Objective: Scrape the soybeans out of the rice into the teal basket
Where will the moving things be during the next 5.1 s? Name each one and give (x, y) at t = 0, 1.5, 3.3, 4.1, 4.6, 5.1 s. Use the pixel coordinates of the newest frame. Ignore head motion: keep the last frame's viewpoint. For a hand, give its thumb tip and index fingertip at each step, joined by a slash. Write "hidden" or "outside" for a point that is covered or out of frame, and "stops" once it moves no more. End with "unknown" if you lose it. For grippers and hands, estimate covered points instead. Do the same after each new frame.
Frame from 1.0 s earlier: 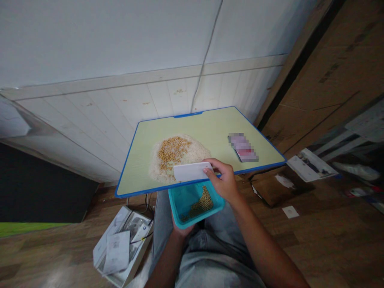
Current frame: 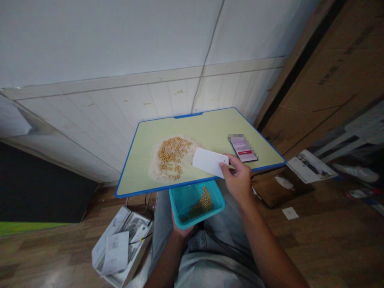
white plastic card scraper: (210, 162) (202, 166) (192, 170) (201, 159) (189, 163) (189, 164)
teal plastic basket: (197, 202) hidden (188, 201) (194, 202) stops
right hand: (220, 162)/(217, 158) (211, 164)/(208, 160) (202, 168)/(199, 166) (210, 160)/(207, 155) (200, 161)/(195, 159) (199, 163)/(194, 163)

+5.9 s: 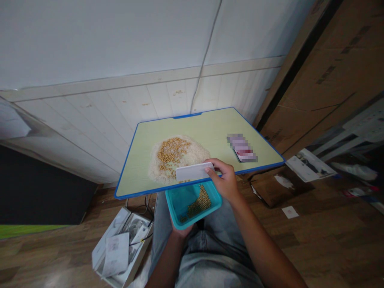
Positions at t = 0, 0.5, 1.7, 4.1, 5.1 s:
white plastic card scraper: (194, 171) (199, 166) (204, 161) (201, 162) (196, 166)
left hand: (177, 198)/(187, 192) (177, 199)/(187, 192) (178, 192)/(194, 187) (176, 193)/(191, 188) (175, 195)/(188, 188)
right hand: (203, 167)/(201, 167) (208, 165)/(206, 161) (212, 162)/(212, 158) (208, 163)/(208, 159) (203, 165)/(204, 162)

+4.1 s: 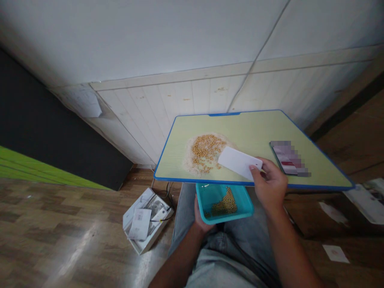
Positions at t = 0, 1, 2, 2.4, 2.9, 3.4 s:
white plastic card scraper: (240, 163) (234, 167) (233, 169) (232, 171) (231, 173) (220, 174)
right hand: (249, 166)/(249, 162) (244, 166)/(244, 164) (243, 168)/(241, 165) (242, 169)/(240, 167) (241, 170)/(240, 168) (232, 171)/(229, 171)

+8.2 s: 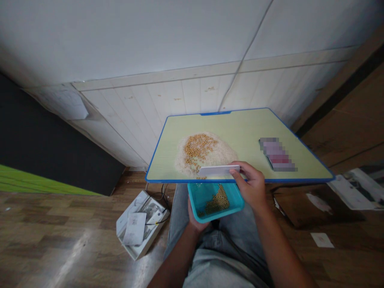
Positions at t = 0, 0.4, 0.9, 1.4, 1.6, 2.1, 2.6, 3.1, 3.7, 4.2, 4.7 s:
white plastic card scraper: (219, 170) (220, 171) (215, 170) (207, 172) (198, 172) (195, 171) (227, 164) (220, 169) (225, 165) (223, 148) (218, 148)
teal plastic basket: (215, 198) (215, 198) (214, 197) (206, 196) (202, 195) (197, 195) (210, 197) stops
left hand: (198, 189)/(211, 184) (198, 189)/(211, 185) (198, 189)/(209, 185) (194, 188)/(204, 181) (191, 188)/(198, 180) (186, 187)/(193, 178) (194, 187)/(203, 181) (195, 187)/(205, 182) (194, 189)/(204, 184) stops
right hand: (228, 167)/(226, 168) (230, 168)/(228, 169) (225, 169)/(221, 169) (218, 170)/(213, 171) (208, 172)/(202, 172) (208, 172)/(200, 173) (236, 167)/(235, 163) (229, 170)/(227, 166) (234, 167)/(233, 162) (232, 151)/(229, 147) (227, 150)/(223, 146)

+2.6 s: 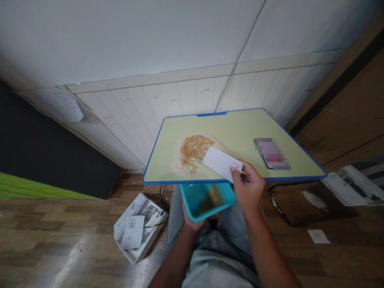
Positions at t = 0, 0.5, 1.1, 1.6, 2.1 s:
white plastic card scraper: (223, 164) (216, 169) (221, 165) (219, 149) (214, 149)
right hand: (231, 167)/(230, 163) (225, 170)/(223, 166) (230, 167)/(229, 162) (227, 151)/(224, 147) (222, 150)/(218, 146)

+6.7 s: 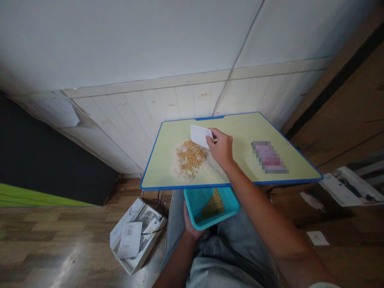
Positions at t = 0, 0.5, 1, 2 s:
white plastic card scraper: (202, 136) (213, 135) (210, 144) (209, 151)
right hand: (206, 138)/(202, 133) (218, 137)/(213, 132) (217, 143)/(213, 139) (218, 152)/(212, 149)

